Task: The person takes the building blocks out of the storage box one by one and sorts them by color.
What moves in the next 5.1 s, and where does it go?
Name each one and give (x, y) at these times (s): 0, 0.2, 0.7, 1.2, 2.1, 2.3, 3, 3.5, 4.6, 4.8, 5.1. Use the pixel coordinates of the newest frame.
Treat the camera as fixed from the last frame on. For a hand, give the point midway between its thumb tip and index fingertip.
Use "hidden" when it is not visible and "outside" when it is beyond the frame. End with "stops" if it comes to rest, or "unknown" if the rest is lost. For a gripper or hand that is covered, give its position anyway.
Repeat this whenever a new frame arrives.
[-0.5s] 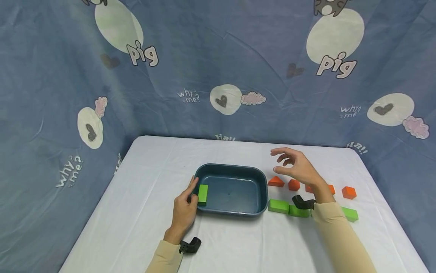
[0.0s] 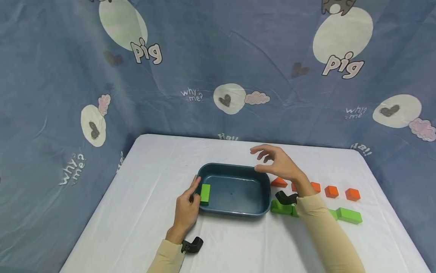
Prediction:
green rectangular block: (205, 194) (205, 194) (205, 194) (205, 194) (208, 197) (209, 198) (217, 190) (234, 182) (285, 178) (294, 180) (312, 183)
right hand: (246, 160) (238, 161) (219, 167) (207, 175) (202, 194) (204, 196) (212, 188) (230, 182) (280, 179) (289, 181) (305, 185)

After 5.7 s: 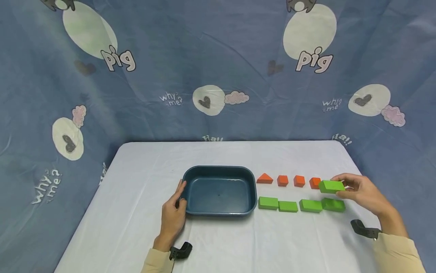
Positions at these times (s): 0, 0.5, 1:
green rectangular block: (332, 187) (349, 195) hidden
right hand: (324, 187) (342, 195) unknown

